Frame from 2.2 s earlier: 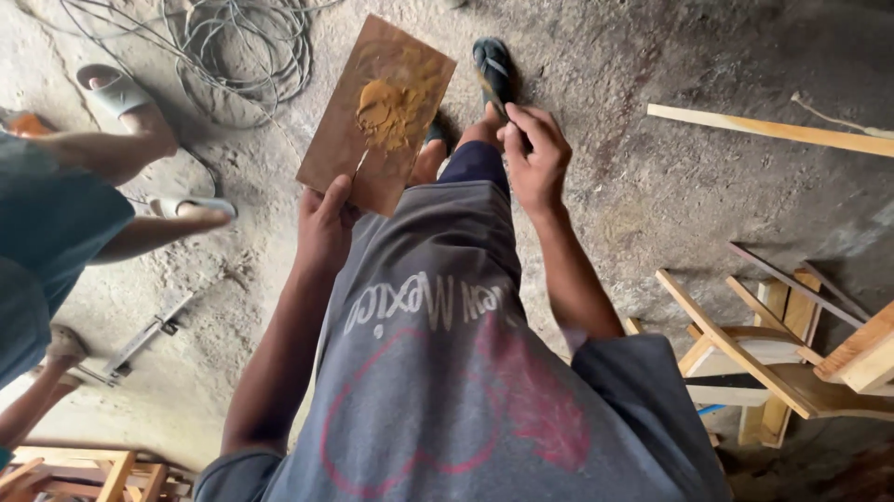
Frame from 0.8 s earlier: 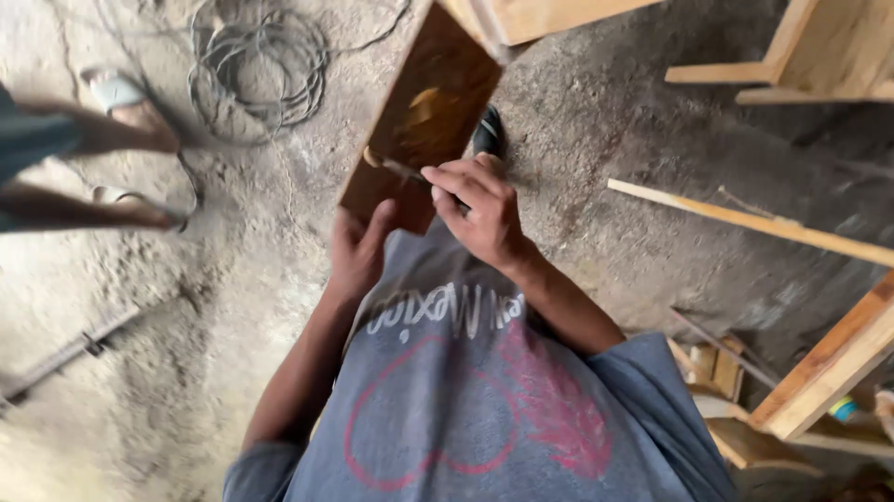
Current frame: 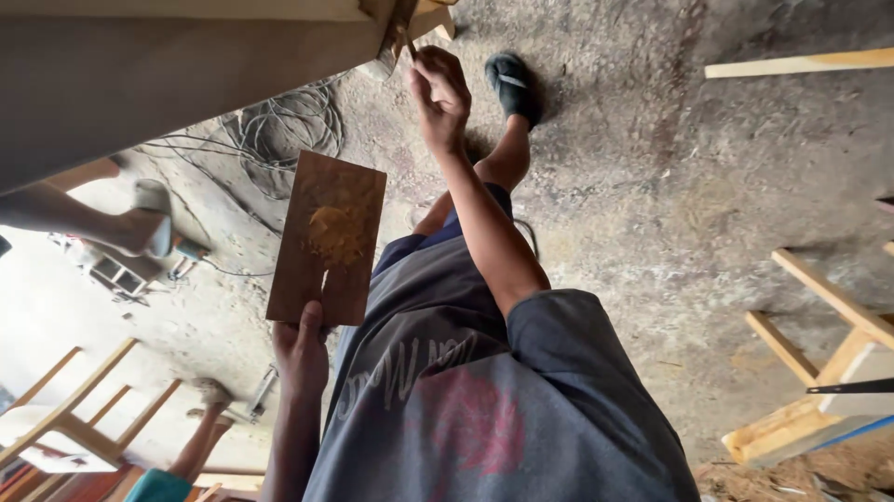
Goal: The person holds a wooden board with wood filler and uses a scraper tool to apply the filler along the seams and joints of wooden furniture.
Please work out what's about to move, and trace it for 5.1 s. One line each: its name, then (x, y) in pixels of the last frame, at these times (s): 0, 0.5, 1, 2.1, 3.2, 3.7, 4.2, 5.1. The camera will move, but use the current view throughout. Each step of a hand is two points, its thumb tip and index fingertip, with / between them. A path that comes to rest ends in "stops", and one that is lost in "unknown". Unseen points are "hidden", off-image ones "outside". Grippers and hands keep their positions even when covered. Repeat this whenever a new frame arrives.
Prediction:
wooden board with filler: (327, 240) (335, 233) (336, 232) (334, 230) (346, 228) (343, 229) (342, 227) (364, 211)
thin dark scraper blade: (412, 50) (414, 61) (400, 69) (397, 79) (444, 76) (449, 75) (450, 76) (530, 73)
left hand: (311, 305)/(308, 288) (322, 295)/(319, 279) (322, 295)/(318, 277) (320, 289)/(318, 270) (341, 289)/(336, 268) (343, 292)/(341, 273) (342, 288)/(340, 268) (362, 269)/(359, 251)
right hand: (410, 76)/(413, 64) (412, 81)/(415, 68) (402, 82)/(403, 72) (397, 97)/(396, 85) (466, 109)/(457, 88) (469, 105)/(457, 82) (470, 107)/(459, 85) (554, 88)/(540, 69)

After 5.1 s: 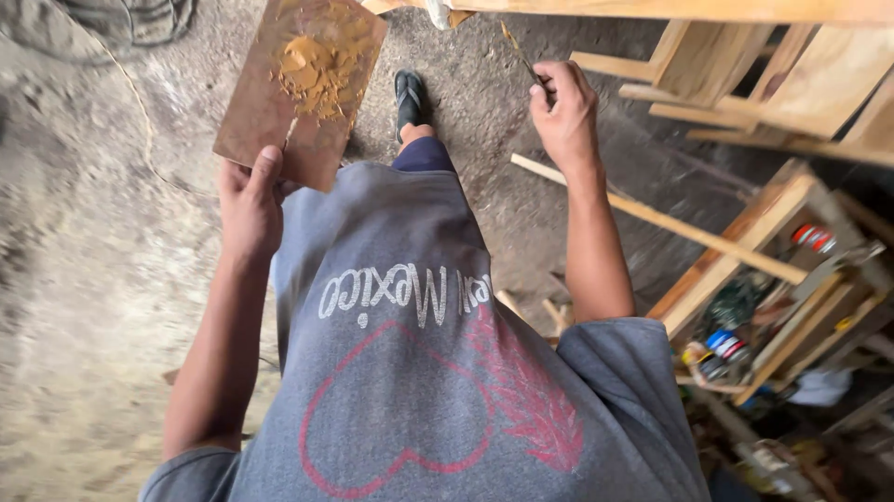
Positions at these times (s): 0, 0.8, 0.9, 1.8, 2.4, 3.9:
wooden board with filler: (302, 84) (299, 168) (299, 167) (293, 167) (300, 167) (294, 162)
thin dark scraper blade: (527, 63) outside outside outside outside outside
left hand: (269, 148)/(262, 126) (296, 224)/(291, 209) (297, 224)/(293, 209) (294, 223)/(294, 211) (301, 222)/(301, 209) (293, 219)/(298, 205)
right hand: (535, 86)/(537, 65) outside outside outside outside outside

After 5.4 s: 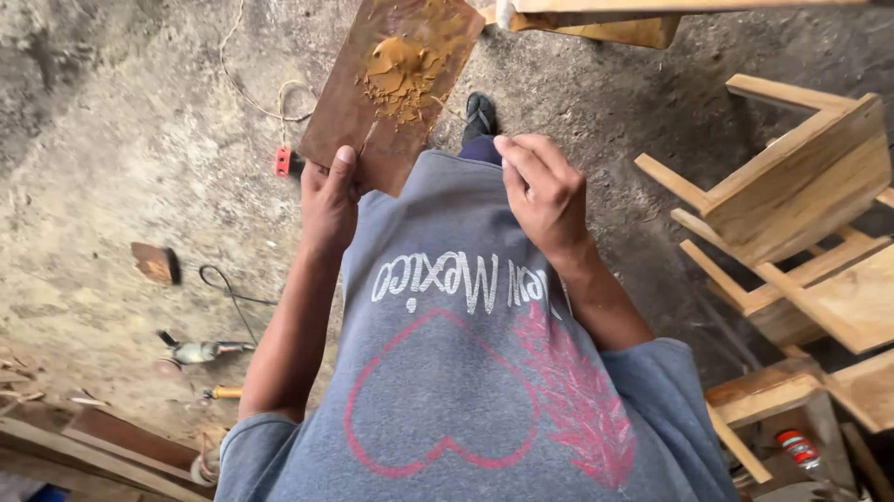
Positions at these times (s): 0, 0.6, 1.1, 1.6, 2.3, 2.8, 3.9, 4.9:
wooden board with filler: (393, 86) (345, 69) (296, 4) (301, 24) (311, 36) (308, 39) (300, 26) (323, 31)
thin dark scraper blade: (472, 123) (381, 90) (501, 126) (516, 49) (509, 45) (506, 33) (476, 87) (490, 70)
left hand: (344, 149)/(350, 124) (262, 118)/(286, 100) (214, 56)/(222, 35) (221, 62)/(232, 44) (236, 65)/(244, 48) (234, 68)/(244, 53) (225, 58)/(233, 40) (247, 55)/(265, 44)
right hand: (509, 154)/(504, 134) (412, 137)/(407, 113) (494, 154)/(504, 145) (503, 76)/(514, 68) (493, 65)/(505, 59) (488, 51)/(506, 42) (467, 77)/(492, 69) (464, 112)/(483, 91)

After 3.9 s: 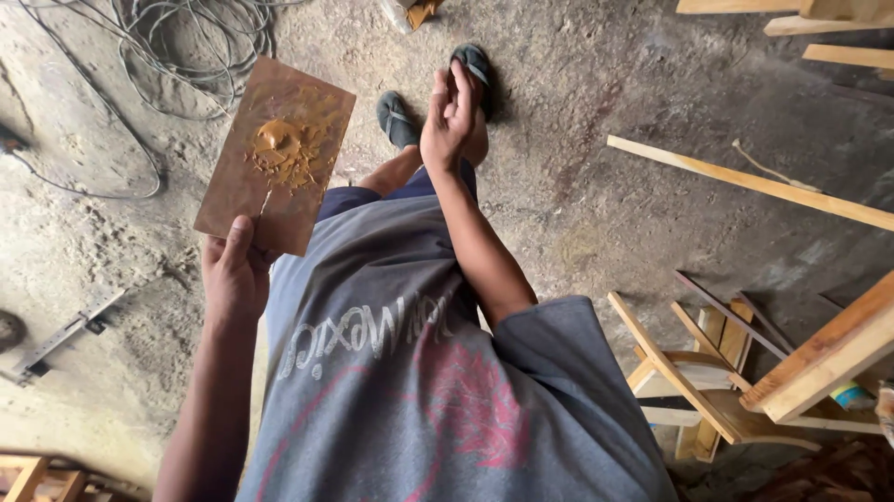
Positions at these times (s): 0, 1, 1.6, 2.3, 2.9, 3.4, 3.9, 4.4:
wooden board with filler: (275, 156) (291, 147) (270, 147) (268, 144) (272, 138) (276, 137) (280, 163) (282, 168)
thin dark scraper blade: (451, 84) (437, 64) (428, 61) (420, 59) (398, 84) (490, 72) (452, 40) (425, 22)
left hand: (240, 220)/(242, 202) (251, 207)/(262, 189) (238, 212)/(243, 190) (235, 208)/(242, 187) (239, 202)/(245, 183) (251, 199)/(257, 178) (269, 226)/(273, 206) (278, 233)/(280, 215)
right hand: (437, 83)/(453, 57) (444, 117)/(443, 87) (430, 112)/(433, 80) (411, 111)/(420, 78) (392, 128)/(395, 98) (519, 110)/(501, 88) (491, 49)/(472, 45) (465, 14)/(428, 27)

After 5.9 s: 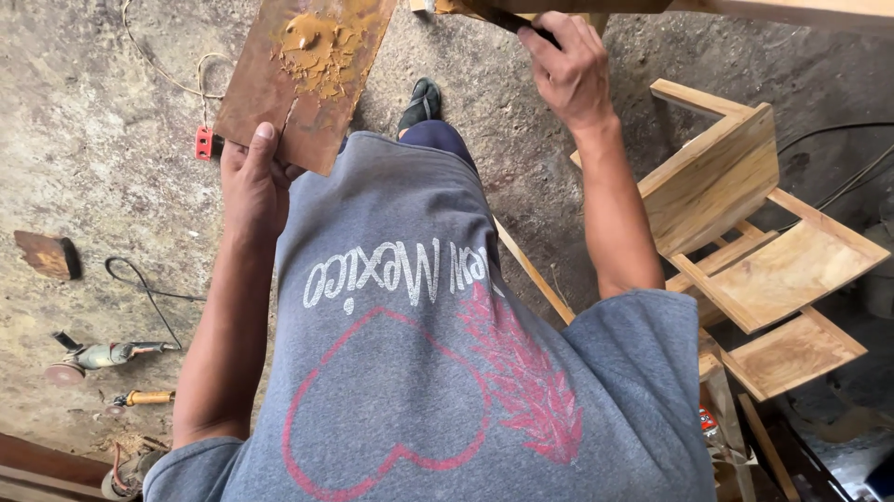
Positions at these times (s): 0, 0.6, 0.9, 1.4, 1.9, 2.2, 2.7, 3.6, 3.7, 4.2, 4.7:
wooden board with filler: (304, 64) (293, 72) (306, 65) (321, 67) (324, 65) (325, 61) (324, 56) (326, 54) (327, 53) stops
thin dark scraper blade: (506, 21) (513, 49) (483, 70) (524, 113) (523, 117) (519, 111) (510, 111) (513, 112) (512, 112) (508, 111) (470, 107)
left hand: (263, 126)/(265, 105) (254, 134)/(255, 113) (259, 124)/(262, 101) (258, 111)/(263, 85) (259, 105)/(263, 81) (260, 102)/(265, 75) (258, 96)/(263, 71) (258, 94)/(264, 71) stops
right hand: (534, 41)/(523, 32) (530, 94)/(528, 73) (489, 118)/(494, 88) (507, 152)/(525, 127) (504, 148)/(525, 126) (498, 143)/(519, 121) (491, 151)/(510, 128) (490, 147)/(510, 125) (487, 147)/(507, 125) (482, 147)/(502, 125) (465, 154)/(475, 133)

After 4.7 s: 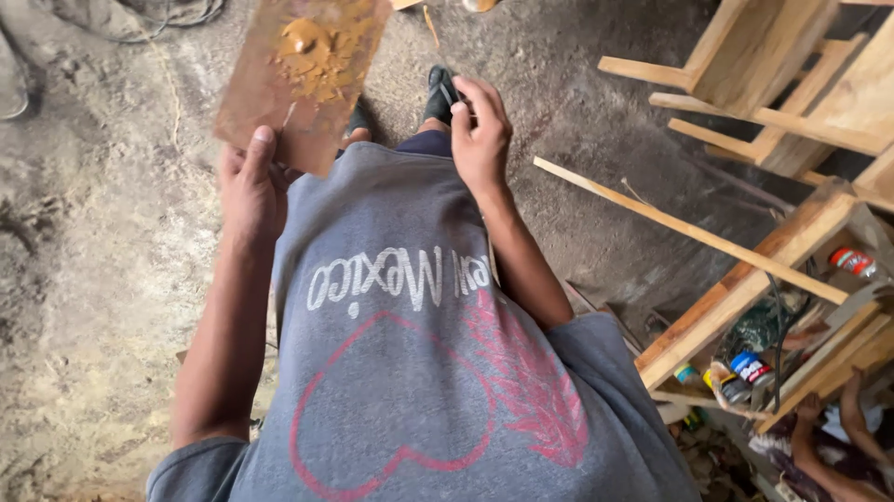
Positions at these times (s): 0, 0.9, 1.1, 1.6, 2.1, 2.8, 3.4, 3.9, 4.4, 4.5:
wooden board with filler: (302, 70) (268, 8) (311, 10) (350, 32) (364, 45) (363, 51) (364, 49) (365, 48) (369, 35) (374, 23)
thin dark scraper blade: (441, 59) (513, 63) (528, 64) (500, 35) (512, 27) hidden hidden hidden hidden (546, 4)
left hand: (265, 132)/(266, 113) (219, 82)/(239, 63) (259, 83)/(274, 70) (300, 107)/(302, 101) (314, 108)/(312, 108) (316, 114)/(313, 106) (314, 110)/(314, 104) (311, 106)/(312, 107) (317, 99)/(316, 90) (319, 95)/(321, 84)
right hand: (458, 106)/(457, 81) (504, 133)/(503, 111) (528, 103)/(540, 79) (491, 63)/(512, 42) (506, 34)/(524, 17) (492, 7)/outside (507, 11)/outside (517, 11)/outside (524, 11)/outside (537, 30)/(553, 8)

